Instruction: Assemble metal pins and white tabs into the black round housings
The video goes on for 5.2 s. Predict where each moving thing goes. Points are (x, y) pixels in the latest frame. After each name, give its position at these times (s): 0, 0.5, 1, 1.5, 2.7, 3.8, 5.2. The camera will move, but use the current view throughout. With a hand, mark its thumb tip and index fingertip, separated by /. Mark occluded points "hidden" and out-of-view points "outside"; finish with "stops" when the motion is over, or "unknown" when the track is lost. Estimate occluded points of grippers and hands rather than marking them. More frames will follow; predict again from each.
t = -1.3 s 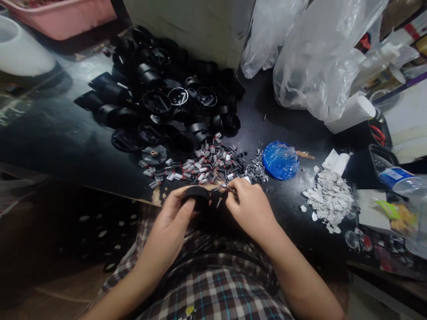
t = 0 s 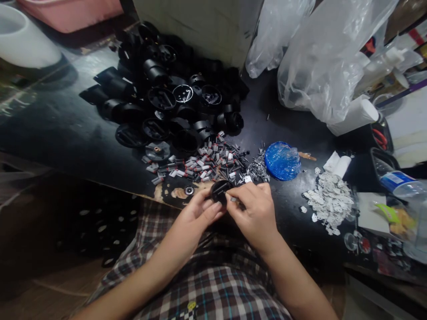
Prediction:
black round housing: (221, 192) (225, 204) (225, 193) (219, 189) (108, 209) hidden hidden
black round housing: hidden hidden hidden hidden hidden (199, 200) (171, 173)
thin metal hand tool: (237, 203) (234, 210) (263, 198) (243, 209) (229, 214) hidden hidden
small white tab: hidden (258, 193) (253, 195) (231, 201) hidden hidden hidden
left hand: (224, 201)/(222, 190) (225, 210)/(226, 199) (222, 197)/(228, 190) (216, 195)/(221, 189) (105, 214)/(90, 194) (195, 204)/(195, 192) (175, 173)/(175, 162)
right hand: (230, 196)/(225, 199) (237, 207)/(231, 208) (254, 196)/(252, 197) (235, 206)/(231, 205) (214, 214)/(206, 213) (205, 207)/(206, 198) (217, 169)/(219, 169)

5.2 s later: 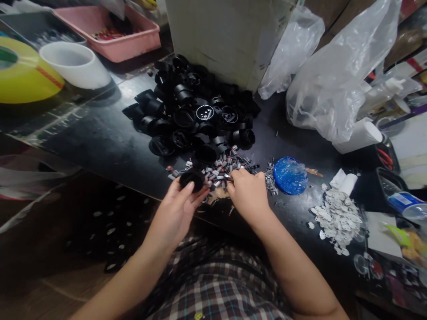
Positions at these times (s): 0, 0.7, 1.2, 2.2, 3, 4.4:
black round housing: (191, 181) (211, 183) (224, 193) (235, 190) (243, 201) (226, 196)
thin metal hand tool: hidden (246, 194) (257, 197) (299, 186) (279, 202) (254, 189)
metal pin with grey flap: hidden (230, 190) (240, 193) (291, 184) (259, 197) hidden
left hand: (196, 181)/(195, 171) (214, 184)/(216, 180) (225, 195)/(223, 188) (235, 191)/(232, 182) (243, 199)/(246, 193) (227, 194)/(230, 189)
right hand: (230, 179)/(231, 180) (237, 192)/(233, 190) (243, 196)/(241, 193) (294, 185)/(296, 187) (265, 199)/(266, 201) (248, 190)/(250, 190)

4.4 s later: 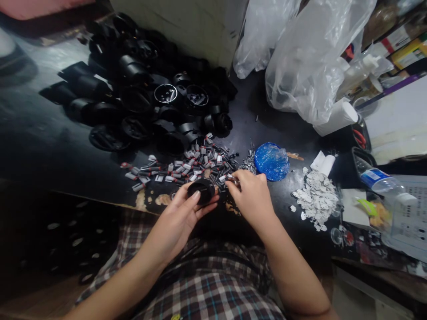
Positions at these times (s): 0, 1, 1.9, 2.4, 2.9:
black round housing: (201, 191) (210, 203) (209, 207) (203, 204) hidden
thin metal hand tool: (234, 180) (238, 202) (227, 212) (223, 208) (231, 192)
left hand: (201, 189)/(206, 182) (207, 197)/(212, 189) (208, 199)/(214, 193) (202, 199)/(207, 191) unknown
right hand: (227, 182)/(230, 181) (222, 200)/(221, 199) (222, 210)/(217, 207) (221, 218)/(214, 209) (229, 194)/(227, 195)

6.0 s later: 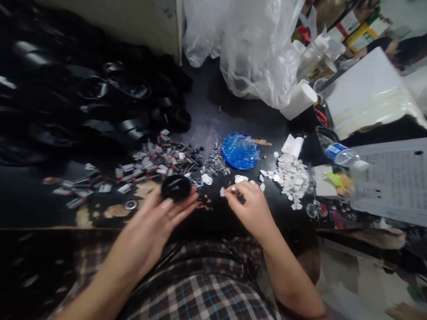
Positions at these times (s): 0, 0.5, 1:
black round housing: (176, 188) (176, 193) (182, 201)
thin metal hand tool: (237, 194) (203, 214) (200, 215)
small white tab: (223, 192) (189, 205) (187, 203)
left hand: (173, 195)/(181, 185) (175, 200)/(178, 191) (180, 209)/(181, 196)
right hand: (229, 192)/(227, 196) (194, 209)/(188, 210) (194, 209)/(185, 209)

